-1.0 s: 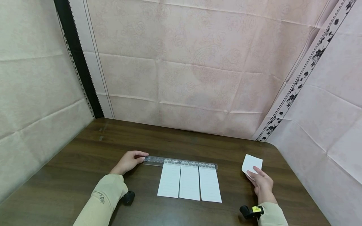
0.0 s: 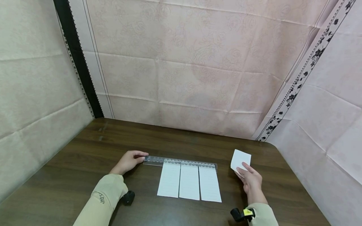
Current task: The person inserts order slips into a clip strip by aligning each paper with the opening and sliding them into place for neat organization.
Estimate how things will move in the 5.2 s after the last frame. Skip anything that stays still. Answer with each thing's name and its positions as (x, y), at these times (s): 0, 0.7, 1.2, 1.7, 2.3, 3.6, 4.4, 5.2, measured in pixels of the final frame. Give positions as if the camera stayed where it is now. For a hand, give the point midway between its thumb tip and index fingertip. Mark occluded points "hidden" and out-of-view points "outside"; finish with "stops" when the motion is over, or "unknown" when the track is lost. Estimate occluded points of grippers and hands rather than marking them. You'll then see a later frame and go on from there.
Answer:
white paper order slip: (240, 161) (233, 159) (229, 158) (223, 157) (217, 156) (198, 158) (188, 159) (178, 162)
right hand: (239, 167) (232, 164) (228, 163) (221, 162) (215, 161) (197, 162) (186, 164) (176, 166)

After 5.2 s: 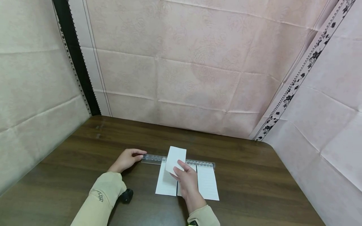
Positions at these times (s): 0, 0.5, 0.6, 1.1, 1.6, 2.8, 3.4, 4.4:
white paper order slip: (176, 161) (170, 162) (169, 163) (163, 165) (155, 169) (148, 175) stops
right hand: (175, 165) (169, 167) (167, 167) (161, 169) (154, 173) (145, 179) (147, 176) (156, 172)

